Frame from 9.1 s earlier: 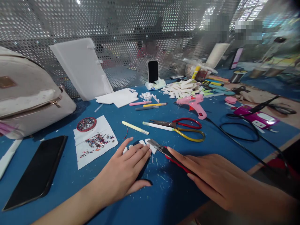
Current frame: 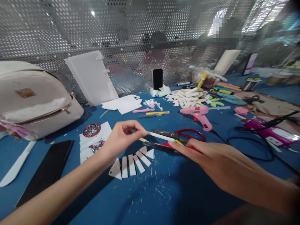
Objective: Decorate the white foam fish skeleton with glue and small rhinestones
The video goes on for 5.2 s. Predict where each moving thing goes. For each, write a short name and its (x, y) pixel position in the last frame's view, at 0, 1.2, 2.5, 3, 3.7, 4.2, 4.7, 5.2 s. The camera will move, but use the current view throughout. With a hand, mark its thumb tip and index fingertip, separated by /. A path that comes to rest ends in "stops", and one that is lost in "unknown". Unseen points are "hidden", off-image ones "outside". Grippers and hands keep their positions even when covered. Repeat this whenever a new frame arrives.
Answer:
red and black utility knife: (167, 148) (164, 162) (171, 138) (168, 135) (164, 124) stops
left hand: (147, 131)/(144, 136) (142, 159)/(140, 162) (101, 212)/(103, 217) unknown
right hand: (202, 156)/(172, 143) (203, 170)/(166, 161) (204, 145)/(173, 136) (191, 137)/(167, 129) (173, 129)/(160, 122) (154, 131)/(145, 128) (145, 149)/(135, 143) (146, 150)/(137, 143)

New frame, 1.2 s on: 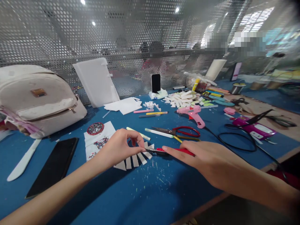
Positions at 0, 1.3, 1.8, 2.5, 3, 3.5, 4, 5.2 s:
red and black utility knife: (164, 152) (170, 133) (167, 130) (163, 122) stops
left hand: (146, 148)/(144, 151) (113, 190)/(114, 194) unknown
right hand: (197, 156)/(166, 149) (198, 137)/(172, 129) (186, 131)/(166, 124) (171, 126)/(159, 120) (155, 127)/(146, 124) (146, 142)/(137, 138) (148, 144)/(139, 138) (149, 142)/(143, 136)

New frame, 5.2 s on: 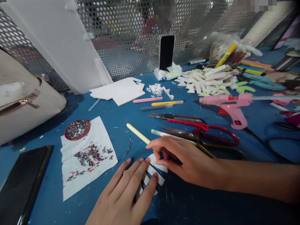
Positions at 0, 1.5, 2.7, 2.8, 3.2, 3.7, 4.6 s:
left hand: outside/(155, 177) outside/(160, 177) outside/(160, 176) outside/(161, 178) outside/(159, 170) (166, 220)/(159, 169) (164, 187)/(165, 191)
right hand: (159, 160)/(149, 151) (164, 157)/(152, 146) (162, 158)/(151, 147) (162, 157)/(150, 148) (162, 157)/(151, 147) (160, 157)/(151, 148) (171, 195)/(166, 196)

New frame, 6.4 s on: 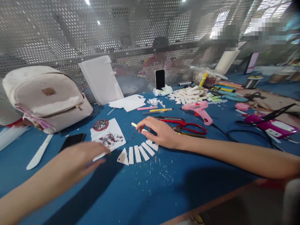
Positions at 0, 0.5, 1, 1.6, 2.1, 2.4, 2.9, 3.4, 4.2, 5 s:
pale yellow pen: (135, 126) (135, 126) (141, 128) hidden hidden hidden (141, 116) stops
right hand: (143, 132)/(138, 131) (153, 132)/(146, 131) (142, 123)/(138, 122) (129, 121)/(129, 119) (129, 119)/(131, 119) (129, 119)/(131, 120) (129, 121)/(130, 123) (128, 122)/(129, 123) (128, 134)/(128, 136) (128, 134)/(128, 136)

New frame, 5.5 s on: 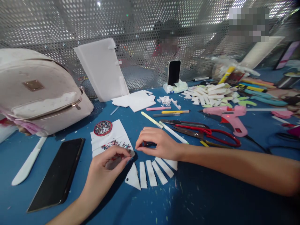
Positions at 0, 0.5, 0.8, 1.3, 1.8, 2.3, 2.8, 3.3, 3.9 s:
left hand: (128, 156)/(129, 158) (127, 156)/(129, 158) (127, 156)/(128, 157) (128, 156)/(129, 158) (126, 156)/(127, 157) (124, 154)/(123, 150) (125, 155)/(123, 152) (129, 156)/(128, 156) (134, 155)/(131, 156)

